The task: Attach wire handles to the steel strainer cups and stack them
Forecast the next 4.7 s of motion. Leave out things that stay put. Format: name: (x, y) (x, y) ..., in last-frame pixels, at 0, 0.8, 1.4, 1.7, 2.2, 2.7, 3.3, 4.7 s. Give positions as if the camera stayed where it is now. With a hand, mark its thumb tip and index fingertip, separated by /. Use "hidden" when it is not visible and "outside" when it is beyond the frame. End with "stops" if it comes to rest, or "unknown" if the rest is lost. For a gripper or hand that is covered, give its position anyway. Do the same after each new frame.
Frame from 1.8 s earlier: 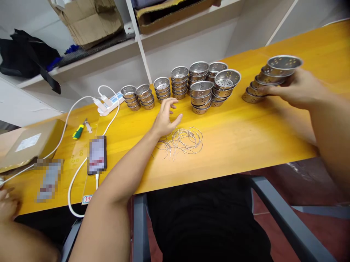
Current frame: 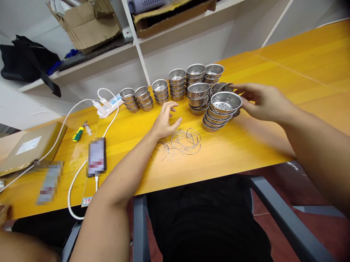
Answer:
stack of steel strainer cups: (220, 111) (220, 111) (220, 111) (220, 111) (214, 115) (172, 108) (163, 105) (156, 103)
leaning stack of strainer cups with handles: (220, 89) (219, 89) (257, 88) (260, 90) stops
short stack of strainer cups with handles: (198, 98) (198, 98) (198, 98) (198, 98) (198, 98) (199, 96) (223, 90) (224, 92)
left hand: (179, 120)/(178, 106) (179, 119)/(177, 106) (180, 120)/(179, 107) (180, 120)/(178, 107) (187, 127)/(182, 108) (181, 119)/(172, 102) (175, 111)/(161, 97) (174, 110)/(155, 90)
right hand: (231, 102)/(225, 94) (215, 106)/(208, 85) (238, 103)/(248, 80) (247, 81)/(253, 62) (203, 118)/(202, 100) (182, 114)/(175, 104) (191, 104)/(201, 96) (174, 112)/(177, 88)

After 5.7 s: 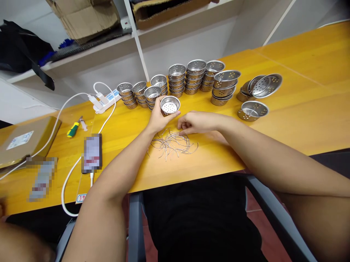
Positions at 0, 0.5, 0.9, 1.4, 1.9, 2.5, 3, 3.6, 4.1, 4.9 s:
steel strainer cup: (170, 106) (171, 105) (171, 106) (172, 106) (174, 107) (176, 108) (177, 107) (176, 108) stops
curved wire handle: hidden (179, 126) (188, 115) (193, 101) (189, 94) (189, 87) (190, 88) (185, 99) (183, 100) (181, 109)
left hand: (180, 114)/(168, 97) (179, 116)/(167, 96) (179, 117)/(167, 93) (179, 117)/(171, 96) (179, 118)/(172, 98) (183, 120)/(174, 97) (181, 120)/(174, 98) (180, 119)/(176, 99) (185, 120)/(178, 98) (184, 120)/(178, 103)
right hand: (181, 133)/(182, 131) (185, 126)/(185, 128) (195, 113)/(191, 114) (191, 101)/(192, 97) (184, 98)/(192, 94) (185, 90)/(185, 87) (186, 87)/(184, 89) (177, 103)/(181, 100) (179, 103)/(179, 103) (182, 117)/(183, 110)

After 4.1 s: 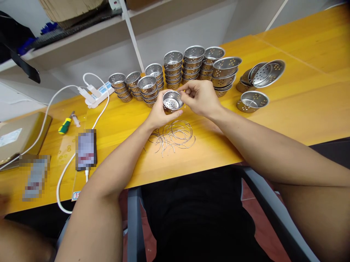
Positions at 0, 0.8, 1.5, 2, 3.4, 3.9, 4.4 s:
steel strainer cup: (173, 102) (170, 103) (171, 102) (168, 100) (186, 101) (282, 53) (269, 68)
curved wire handle: (178, 92) (175, 102) (175, 101) (175, 97) hidden hidden hidden
left hand: (181, 114)/(173, 90) (179, 114)/(174, 95) (180, 113)/(174, 94) (179, 108)/(169, 87) (178, 114)/(176, 96) (176, 114)/(177, 99) (176, 113)/(177, 100)
right hand: (174, 95)/(175, 95) (176, 110)/(179, 103) (176, 109)/(179, 103) (173, 106)/(176, 98) (180, 111)/(182, 99) (243, 75)/(238, 59) unknown

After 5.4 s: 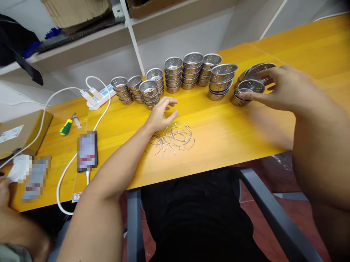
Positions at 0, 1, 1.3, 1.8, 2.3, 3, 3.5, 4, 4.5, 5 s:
stack of steel strainer cups: (150, 94) (152, 99) (153, 102) (148, 101) stops
steel strainer cup: (148, 87) (150, 91) (151, 94) (149, 92) (149, 92) (168, 100) (168, 101) (168, 101) (168, 99) (171, 100)
curved wire handle: hidden hidden hidden hidden (176, 124) (182, 92) (179, 89) (180, 86) (183, 86) (179, 92)
left hand: (175, 111)/(176, 105) (161, 95)/(144, 84) (163, 96)/(149, 89) (161, 95)/(148, 84) (162, 95)/(144, 80) (180, 112)/(163, 83) (179, 112)/(165, 85) (178, 110)/(163, 85) (181, 113)/(163, 85) (183, 114)/(168, 85)
right hand: (239, 95)/(250, 78) (184, 125)/(183, 126) (182, 126)/(180, 126) (181, 125)/(178, 125) (177, 130)/(177, 126) (175, 99)/(183, 99) (176, 94)/(180, 93) (179, 90)/(180, 89) (178, 87)/(180, 87) (169, 96)/(177, 94)

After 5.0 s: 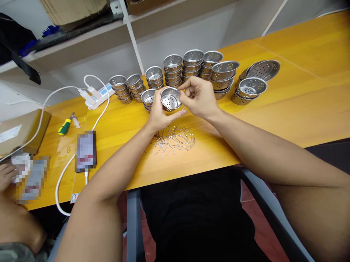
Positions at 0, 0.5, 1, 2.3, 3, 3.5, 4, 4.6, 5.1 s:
steel strainer cup: (171, 99) (171, 99) (170, 100) (169, 98) (222, 88) (259, 80) stops
curved wire handle: (178, 91) (178, 93) (175, 98) (171, 100) hidden hidden hidden hidden hidden
right hand: (168, 95)/(177, 92) (170, 95)/(176, 94) (174, 106)/(179, 99) (171, 105)/(168, 104) unknown

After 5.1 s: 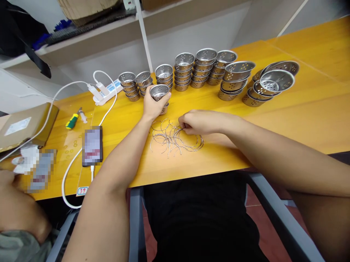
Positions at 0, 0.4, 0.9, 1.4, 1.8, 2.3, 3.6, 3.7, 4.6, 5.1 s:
steel strainer cup: (159, 92) (160, 92) (162, 91) (172, 93) (175, 98) (177, 96) (181, 99) stops
curved wire handle: (179, 130) (181, 127) (185, 114) (198, 88) (194, 85) (191, 83) (189, 89) (188, 90) (185, 99) (185, 99)
left hand: (172, 93)/(159, 89) (175, 94)/(159, 86) (177, 97)/(157, 78) (182, 102)/(165, 77) (187, 106)/(171, 81) (184, 109)/(171, 82) (194, 112)/(178, 83) (194, 113)/(178, 83) (187, 110)/(179, 91) (188, 109)/(181, 89)
right hand: (188, 129)/(188, 131) (186, 127)/(183, 127) (187, 117)/(187, 115) (199, 92)/(201, 87) (191, 90)/(197, 85) (194, 84)/(191, 85) (184, 93)/(188, 92) (181, 96)/(186, 96) (185, 104)/(187, 102) (185, 109)/(189, 101)

